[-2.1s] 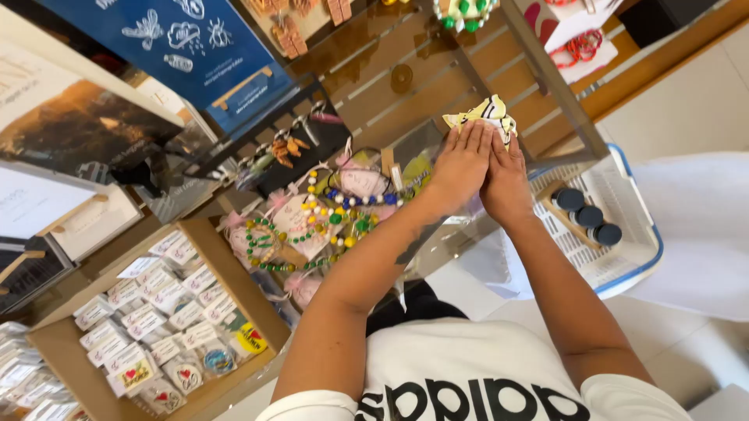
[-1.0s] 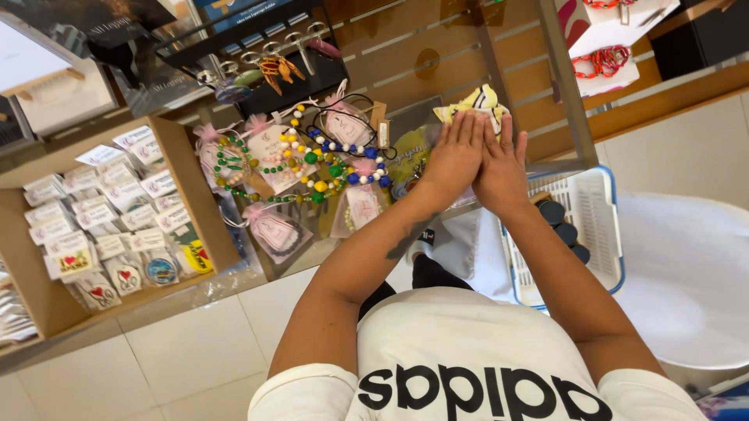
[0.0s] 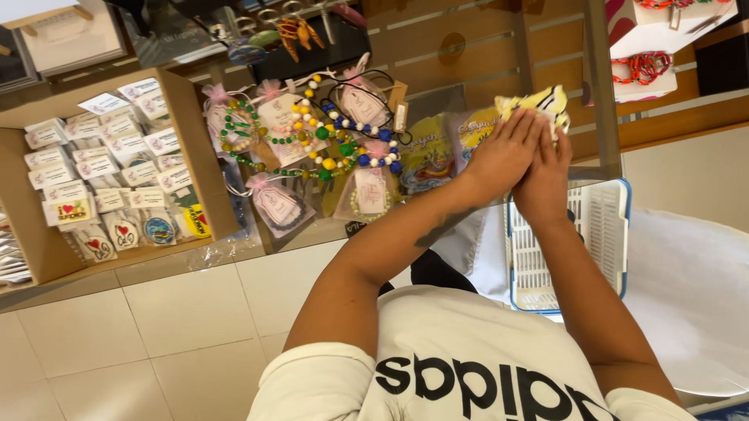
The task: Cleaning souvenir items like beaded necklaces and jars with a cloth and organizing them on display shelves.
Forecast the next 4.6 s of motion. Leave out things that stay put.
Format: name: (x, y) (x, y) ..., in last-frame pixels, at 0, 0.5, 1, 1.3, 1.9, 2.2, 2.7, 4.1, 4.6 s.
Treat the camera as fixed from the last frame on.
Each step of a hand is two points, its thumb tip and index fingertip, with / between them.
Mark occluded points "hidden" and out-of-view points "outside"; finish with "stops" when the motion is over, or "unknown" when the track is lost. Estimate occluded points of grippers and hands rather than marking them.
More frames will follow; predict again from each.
yellow patterned cloth: (536, 111) (403, 98) (366, 77) (362, 70) (398, 73) (427, 69) (460, 58) (442, 179) (449, 157)
black keychain display rack: (287, 29) (287, 29) (287, 29) (290, 27) (321, 12) (363, 2) outside hidden hidden
left hand: (528, 143)/(541, 117) (412, 139)/(424, 95) (269, 108)/(259, 74) (261, 91)/(247, 70) (284, 85)/(274, 55) (314, 76)/(304, 41) (351, 62)/(345, 29) (404, 223)/(417, 200) (396, 213)/(406, 183)
right hand: (514, 157)/(521, 135) (422, 129)/(418, 105) (389, 93)/(366, 74) (373, 71)/(362, 47) (395, 60)/(389, 36) (432, 55)/(427, 25) (471, 44)/(469, 12) (433, 210)/(439, 188) (439, 193)/(449, 165)

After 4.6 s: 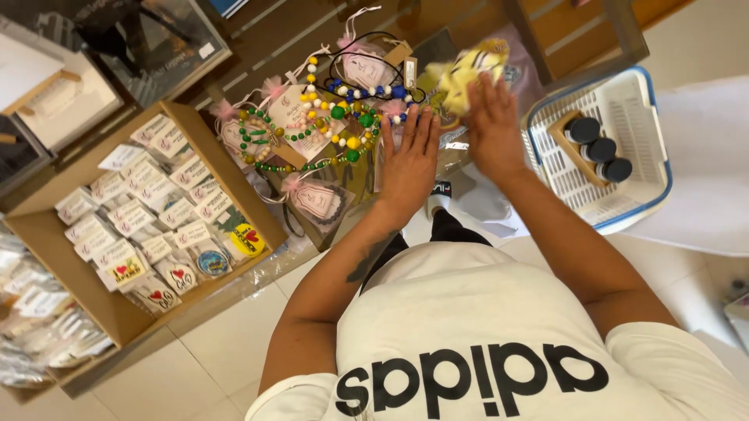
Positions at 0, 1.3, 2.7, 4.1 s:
yellow patterned cloth: (468, 77) (485, 68) outside outside
left hand: (431, 151)/(433, 116) (477, 121)/(491, 80) outside/(344, 1) (312, 20)/(311, 17)
right hand: (467, 120)/(471, 85) (486, 117)/(485, 83) (473, 30)/outside (457, 27)/outside

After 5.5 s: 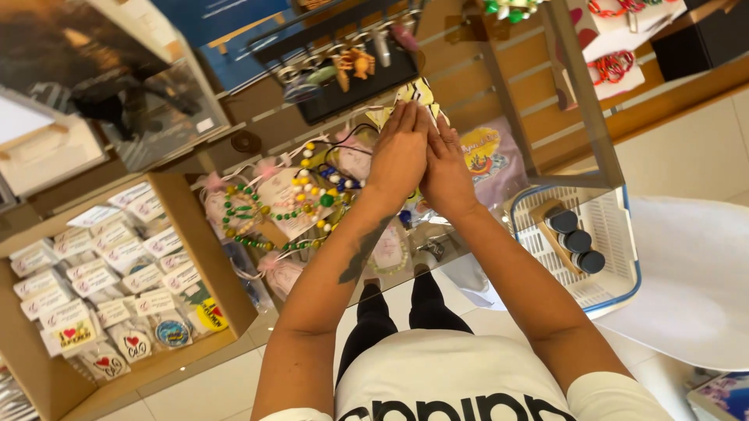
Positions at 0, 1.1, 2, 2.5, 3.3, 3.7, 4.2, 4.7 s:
yellow patterned cloth: (410, 103) (500, 160) (611, 248) (637, 299) (594, 306) (587, 303) (605, 307) (649, 330)
wooden tray with three black-lidded jars: (571, 242) (571, 242) (571, 242) (571, 242) (571, 267) (563, 267) (574, 270) (602, 284)
left hand: (419, 137)/(423, 108) (484, 196)/(511, 167) (587, 277)/(612, 258) (597, 263)/(594, 251) (569, 241)/(565, 237) (560, 238)/(558, 236) (567, 238)/(563, 238) (590, 249)/(584, 248)
right hand: (418, 158)/(413, 127) (488, 206)/(497, 177) (602, 279)/(612, 265) (633, 310)/(638, 307) (592, 306)/(601, 301) (584, 304)/(592, 299) (603, 305)/(614, 301) (644, 329)/(658, 322)

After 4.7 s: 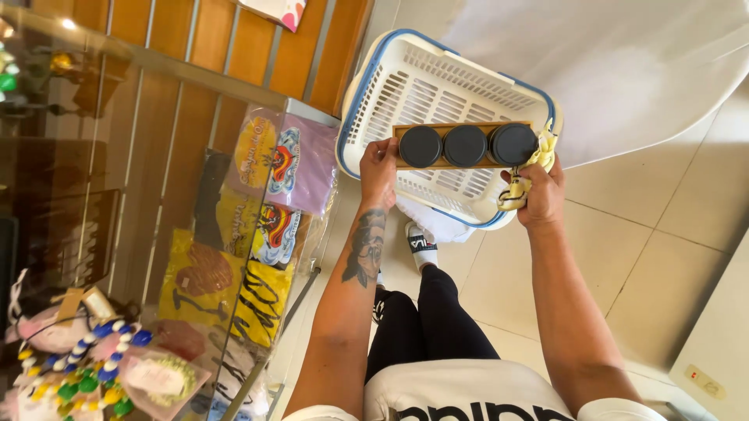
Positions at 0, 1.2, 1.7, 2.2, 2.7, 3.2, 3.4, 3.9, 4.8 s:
yellow patterned cloth: (532, 166) (165, 299) outside outside outside outside outside outside outside
wooden tray with three black-lidded jars: (463, 146) (213, 203) (106, 208) (52, 207) (53, 211) (25, 229) (15, 235) outside outside
left hand: (394, 138)/(393, 140) (22, 420)/(47, 392) outside outside outside outside outside outside outside
right hand: (525, 171)/(535, 145) (174, 328)/(144, 268) outside outside outside outside outside outside outside

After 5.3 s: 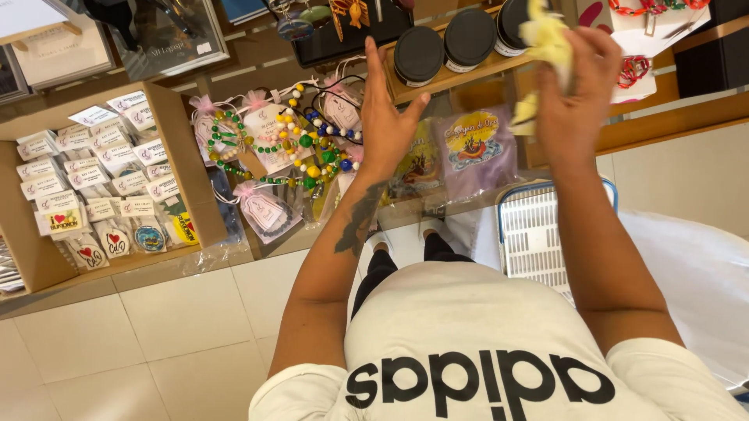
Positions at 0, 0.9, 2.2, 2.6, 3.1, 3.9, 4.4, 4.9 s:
yellow patterned cloth: (543, 58) (561, 70) (455, 163) (394, 191) (343, 204) (339, 219) (308, 250) (298, 263)
wooden tray with three black-lidded jars: (466, 49) (478, 65) stops
green beaded necklace with brown tag: (240, 147) (240, 147) (240, 147) (240, 147) (249, 149) (225, 199) (233, 215) (250, 227)
left hand: (425, 98)/(368, 42) (414, 105)/(373, 71) (437, 202)/(450, 173) (271, 181)/(259, 161) (236, 162)/(225, 142) (229, 186)/(205, 194) (240, 212)/(209, 207) (255, 221)/(228, 209)
right hand: (544, 68)/(560, 32) (572, 72)/(579, 55) (447, 198)/(443, 176) (403, 182)/(392, 171) (339, 206)/(335, 192) (334, 209)/(332, 203) (298, 246)/(269, 215) (286, 265)/(255, 231)

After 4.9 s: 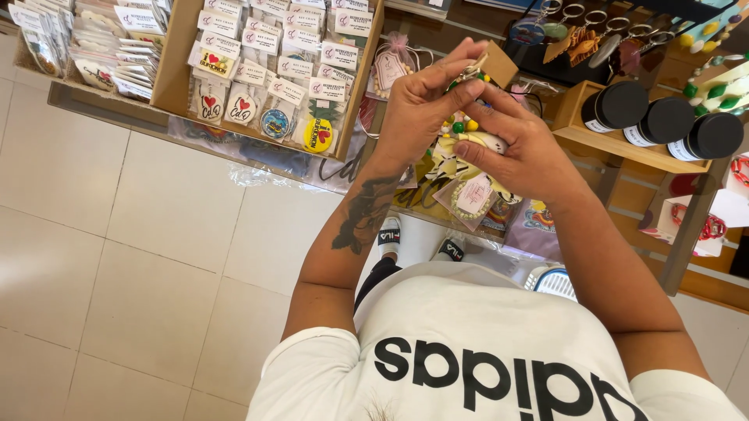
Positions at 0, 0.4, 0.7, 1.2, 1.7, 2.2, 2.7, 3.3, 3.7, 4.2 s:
yellow patterned cloth: (468, 158) (494, 146) (505, 159) (535, 189) (583, 248) (588, 240) (587, 233) (606, 237) (594, 228) (655, 189)
green beaded necklace with brown tag: (463, 99) (497, 78) (542, 79) outside (663, 152) (616, 180) (612, 184) (617, 164) (630, 162) (629, 168)
left hand: (475, 95)/(477, 67) (510, 60)/(521, 25) (584, 32)/(601, 13) outside (703, 106)/(715, 97) (633, 156)/(642, 145) (635, 170)/(651, 157) (540, 189)/(566, 156) (550, 174)/(585, 137) (550, 156)/(558, 113)
right hand: (458, 153)/(455, 109) (490, 140)/(483, 98) (496, 156)/(485, 119) (532, 186)/(527, 157) (586, 237)/(573, 206) (593, 225)/(582, 197) (589, 217)/(579, 196) (610, 223)/(608, 206) (595, 213)/(600, 187) (675, 178)/(677, 162)

